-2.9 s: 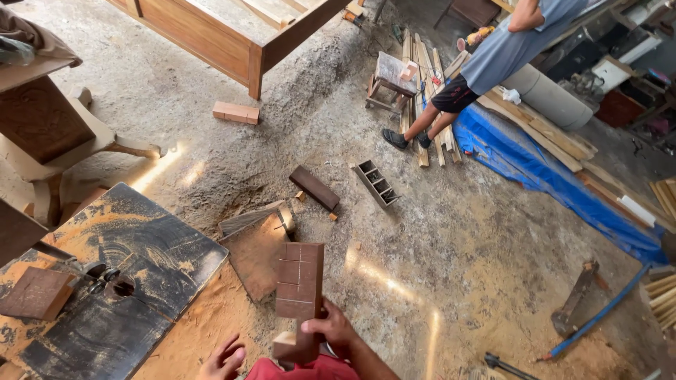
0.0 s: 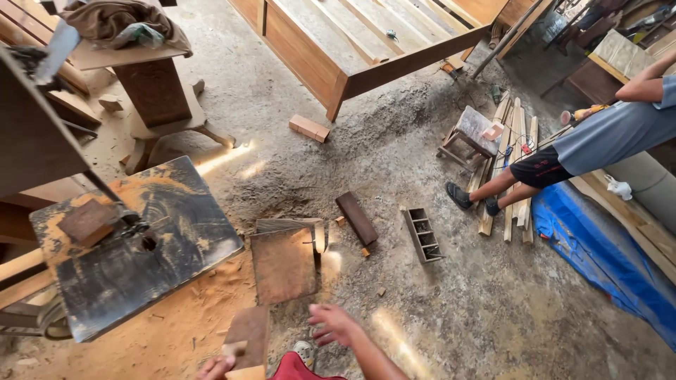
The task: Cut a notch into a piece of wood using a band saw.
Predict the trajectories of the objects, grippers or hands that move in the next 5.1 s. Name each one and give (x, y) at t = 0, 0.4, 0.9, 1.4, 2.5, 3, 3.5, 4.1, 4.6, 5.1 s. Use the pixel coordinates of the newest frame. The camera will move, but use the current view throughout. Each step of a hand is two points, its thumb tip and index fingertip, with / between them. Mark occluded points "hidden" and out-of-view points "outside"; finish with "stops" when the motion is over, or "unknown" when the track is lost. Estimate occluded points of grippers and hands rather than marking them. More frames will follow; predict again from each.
notched dark brown wood piece: (247, 346) (240, 344) (254, 324) (240, 339) (220, 358) (228, 369) (232, 357) (188, 324) (174, 322) (158, 311)
left hand: (232, 357)/(233, 358) (226, 359)/(230, 357) (231, 361)/(226, 349) (193, 369)/(183, 336) (175, 372)/(166, 343) (178, 379)/(170, 342) (187, 374)/(179, 349) (133, 379)/(113, 365) (163, 368)/(111, 361) (152, 358)/(94, 358)
right hand: (314, 307)/(312, 310) (252, 336)/(250, 323) (250, 346)/(261, 314) (288, 311)/(285, 294) (266, 341)/(265, 315) (274, 364)/(267, 331) (275, 333)/(271, 318) (233, 284)/(232, 272) (207, 283)/(208, 273) (189, 272)/(192, 263)

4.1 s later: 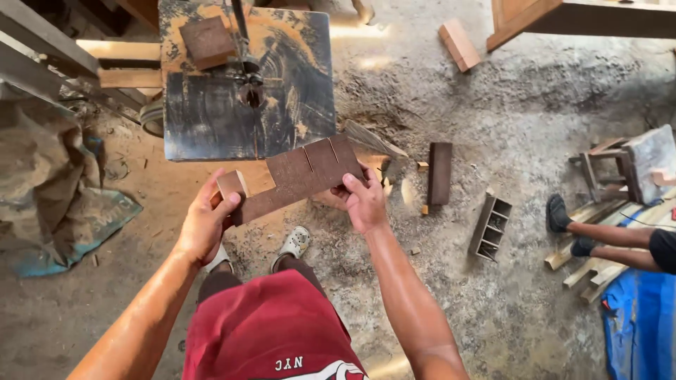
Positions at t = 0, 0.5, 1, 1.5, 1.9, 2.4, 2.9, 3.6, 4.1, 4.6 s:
notched dark brown wood piece: (293, 182) (274, 161) (264, 140) (261, 133) (259, 131) stops
left hand: (234, 197)/(221, 170) (252, 196)/(215, 157) (245, 179)/(204, 144) (240, 174)/(207, 142) (238, 170)/(204, 137) (238, 167)/(205, 134) (239, 166)/(204, 133) (239, 164)/(203, 131) stops
right hand: (348, 175)/(350, 159) (317, 147)/(321, 136) (303, 121)/(309, 113) (297, 115)/(302, 108) (296, 113)/(303, 106) (298, 112)/(304, 106) (297, 110)/(304, 103) (298, 109)/(304, 102) stops

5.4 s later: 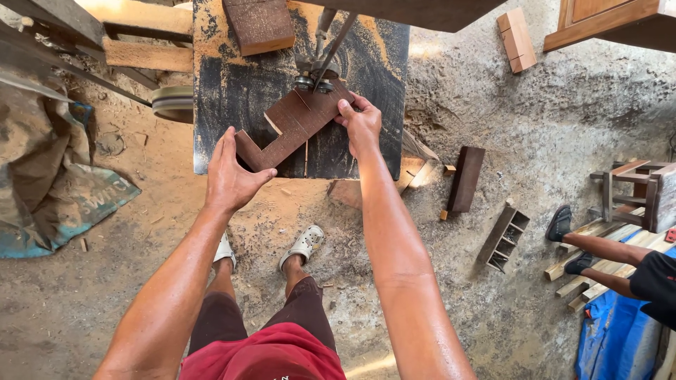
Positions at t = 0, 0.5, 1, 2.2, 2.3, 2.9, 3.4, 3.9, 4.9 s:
notched dark brown wood piece: (295, 127) (295, 124) (295, 121) (296, 121) (296, 120) (295, 111) (297, 116) (294, 116) (300, 143)
left hand: (274, 173)/(228, 126) (274, 170)/(228, 123) (274, 165)/(227, 118) (284, 165)/(232, 126) (284, 165)/(232, 126) (281, 160)/(230, 120) (284, 161)/(231, 122) (279, 162)/(228, 121) (270, 178)/(224, 122)
right hand: (341, 100)/(344, 91) (342, 96)/(345, 87) (342, 91)/(344, 82) (343, 82)/(346, 71) (343, 82)/(346, 71) (344, 79)/(346, 67) (343, 80)/(344, 70) (340, 82)/(343, 71) (353, 132)/(355, 127)

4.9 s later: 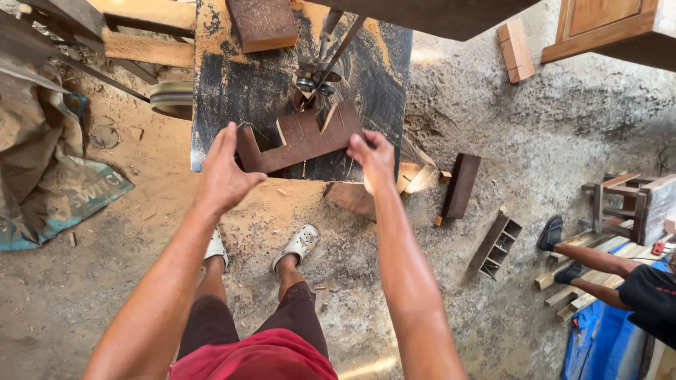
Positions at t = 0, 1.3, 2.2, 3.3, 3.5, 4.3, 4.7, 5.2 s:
notched dark brown wood piece: (301, 145) (287, 86) (287, 84) (294, 76) (294, 74) stops
left hand: (270, 179)/(227, 120) (260, 82)/(220, 41) (313, 149)/(294, 125) (306, 141)/(294, 118) (306, 140)/(294, 119) stops
right hand: (355, 137)/(357, 131) (338, 132)/(364, 116) (331, 135)/(343, 123) (330, 129)/(338, 128) (331, 130)/(340, 129) (330, 128)/(339, 127) stops

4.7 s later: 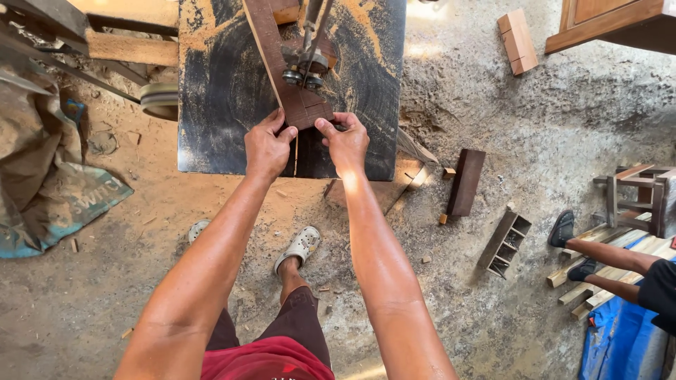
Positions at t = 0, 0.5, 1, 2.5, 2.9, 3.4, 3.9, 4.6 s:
notched dark brown wood piece: (278, 62) (276, 65) (273, 65) (285, 58) (283, 59) (286, 58) (292, 60) (295, 59)

